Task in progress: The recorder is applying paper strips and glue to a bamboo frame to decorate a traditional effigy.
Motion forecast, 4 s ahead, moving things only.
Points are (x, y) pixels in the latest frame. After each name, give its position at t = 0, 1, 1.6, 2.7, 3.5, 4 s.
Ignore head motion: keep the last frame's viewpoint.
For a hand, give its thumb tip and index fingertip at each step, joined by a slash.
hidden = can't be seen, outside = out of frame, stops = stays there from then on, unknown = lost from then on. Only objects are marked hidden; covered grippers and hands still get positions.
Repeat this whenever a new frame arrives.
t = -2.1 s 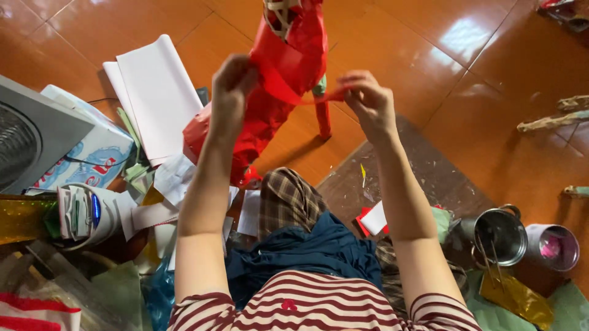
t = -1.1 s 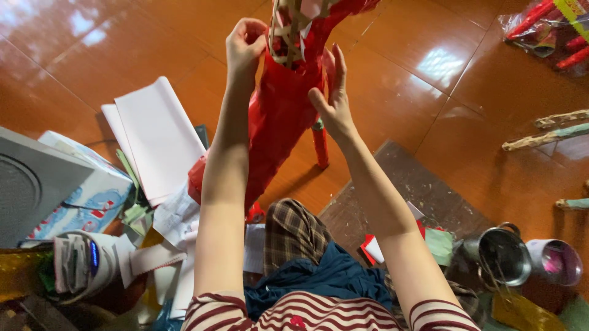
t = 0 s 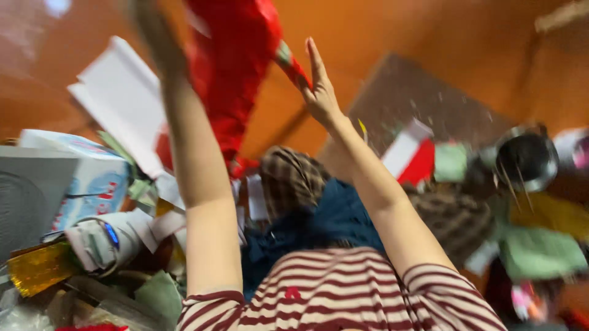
stack of red and white paper strips: (405, 152) (404, 153) (404, 163) (401, 154) (352, 106) (331, 106)
red paper strip with white back: hidden hidden hidden (419, 168) (401, 175) (403, 172)
left hand: (168, 7)/outside (384, 183)/(391, 175) (382, 183)/(383, 178) (384, 157)/(389, 146) (335, 115)/(331, 100) (331, 124)/(321, 108)
right hand: (293, 78)/(303, 45) (425, 175)/(425, 171) (430, 186)/(430, 185) (418, 171)/(417, 163) (411, 175)/(413, 174) (413, 172)/(415, 172)

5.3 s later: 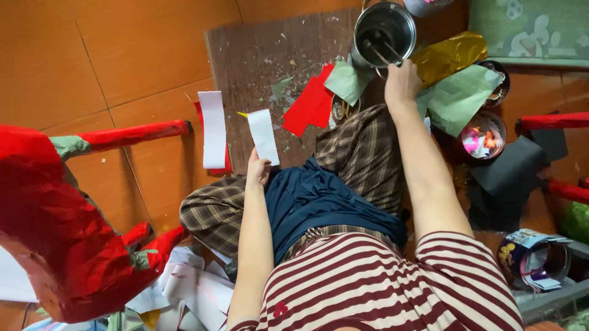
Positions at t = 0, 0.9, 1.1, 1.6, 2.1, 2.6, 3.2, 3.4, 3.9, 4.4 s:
red paper strip with white back: (263, 136) (260, 143) (262, 146) (261, 142) (259, 142) (258, 143) (258, 139) (260, 140) (218, 168) outside
wooden glue brush: (382, 55) (258, 140) (248, 138) (273, 180) (253, 139) (261, 130) (345, 52) (378, 60) (368, 79) (368, 79)
left hand: (271, 159)/(267, 138) (264, 158)/(260, 148) (267, 160)/(268, 154) (260, 156)/(269, 152) (259, 155)/(266, 150) (261, 154)/(270, 151) (264, 162)/(264, 153) (265, 160)/(263, 157) (201, 189)/(198, 183) outside
right hand: (392, 69)/(392, 69) (286, 145)/(276, 141) (280, 148)/(273, 144) (304, 186)/(298, 182) (286, 156)/(272, 143) (289, 146)/(276, 136) (340, 85)/(337, 77) (377, 70)/(367, 68) (239, 166)/(229, 156) outside

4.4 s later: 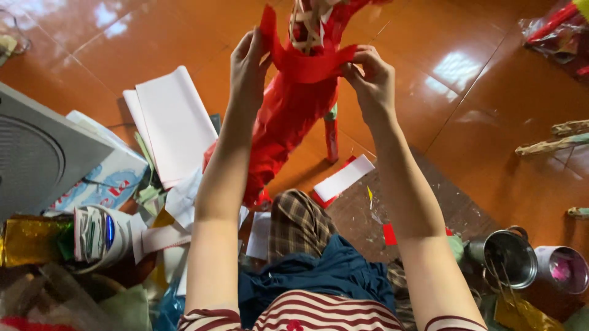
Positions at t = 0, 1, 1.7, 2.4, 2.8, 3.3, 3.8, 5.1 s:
red paper strip with white back: (305, 67) (284, 31) (288, 32) hidden hidden hidden hidden hidden
red paper strip with white back: hidden hidden hidden hidden (402, 206) (408, 208) (389, 211) (357, 195)
wooden glue brush: (494, 274) (494, 274) (494, 274) (494, 274) (494, 274) (494, 274) (494, 274) (382, 191)
left hand: (260, 32)/(269, 37) outside outside/(266, 5) (257, 48)/(236, 41) (367, 197)/(368, 192) (362, 205)/(362, 203) (356, 217)/(364, 207) (349, 203)/(349, 201)
right hand: (341, 67)/(343, 64) (308, 31)/(316, 32) (317, 16)/(302, 18) (355, 141)/(352, 145) (373, 211)/(380, 211) (389, 208)/(394, 205) (389, 210)/(389, 208) (390, 214)/(386, 205)

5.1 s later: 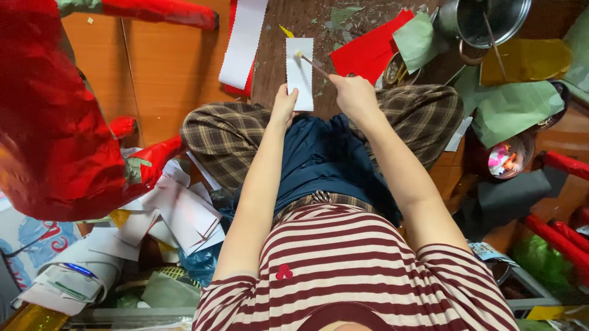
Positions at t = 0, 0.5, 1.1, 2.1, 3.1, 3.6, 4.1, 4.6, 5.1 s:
red paper strip with white back: (299, 74) (300, 73) (299, 75) (300, 73) (316, 57) (217, 75) outside outside outside
wooden glue brush: (316, 66) (319, 110) (325, 83) (322, 40) (495, 37) stops
left hand: (297, 87)/(297, 84) (296, 91)/(305, 91) (294, 93)/(303, 91) (294, 89)/(303, 88) (287, 50)/(313, 48) (204, 85)/(197, 73) outside outside outside
right hand: (340, 87)/(330, 78) (348, 130)/(338, 121) (348, 117)/(340, 95) (334, 77)/(327, 60) (336, 70)/(339, 59) (250, 81)/(228, 37) outside outside outside

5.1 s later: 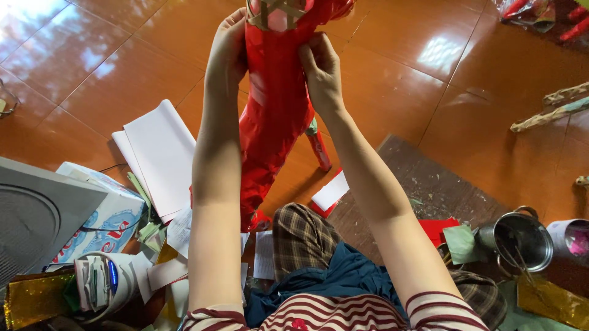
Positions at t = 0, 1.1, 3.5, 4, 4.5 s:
red paper strip with white back: (276, 48) (272, 43) (274, 71) hidden hidden
left hand: (252, 9)/(257, 12) (229, 11)/(253, 23) unknown
right hand: (302, 43)/(299, 45) (298, 69)/(296, 50) (293, 65)/(293, 56) unknown

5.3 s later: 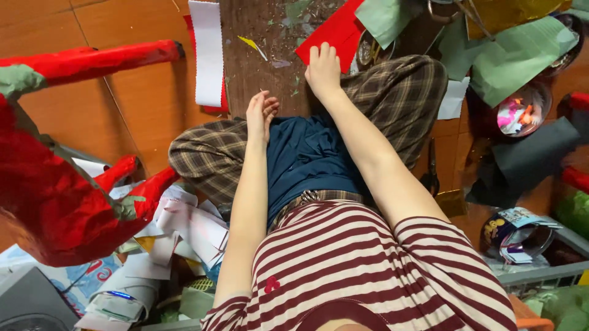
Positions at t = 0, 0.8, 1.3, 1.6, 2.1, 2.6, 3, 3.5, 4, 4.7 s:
red paper strip with white back: (331, 39) (283, 82) (272, 83) (271, 80) (268, 82) (264, 79) (262, 78) (261, 76) (261, 75) (271, 61)
wooden glue brush: (469, 17) (469, 17) outside outside (261, 84) (267, 105) (283, 120) (242, 69) (265, 72) (445, 1)
left hand: (260, 93)/(267, 90) (284, 99)/(275, 83) (273, 91)/(276, 85) (267, 87)/(273, 84) (269, 93)/(266, 84) (267, 95)/(273, 91) (262, 94)/(269, 91) (262, 92)/(271, 88) (263, 91)/(272, 87) (254, 66)/(267, 55)
right hand: (307, 68)/(314, 50) (299, 71)/(291, 63) (459, 8)/(457, 6) (443, 14)/(442, 2) (310, 87)/(297, 76) (312, 111)/(299, 100) (324, 134)/(312, 126) (282, 87)/(268, 76) (301, 85)/(286, 75) (397, 17)/outside

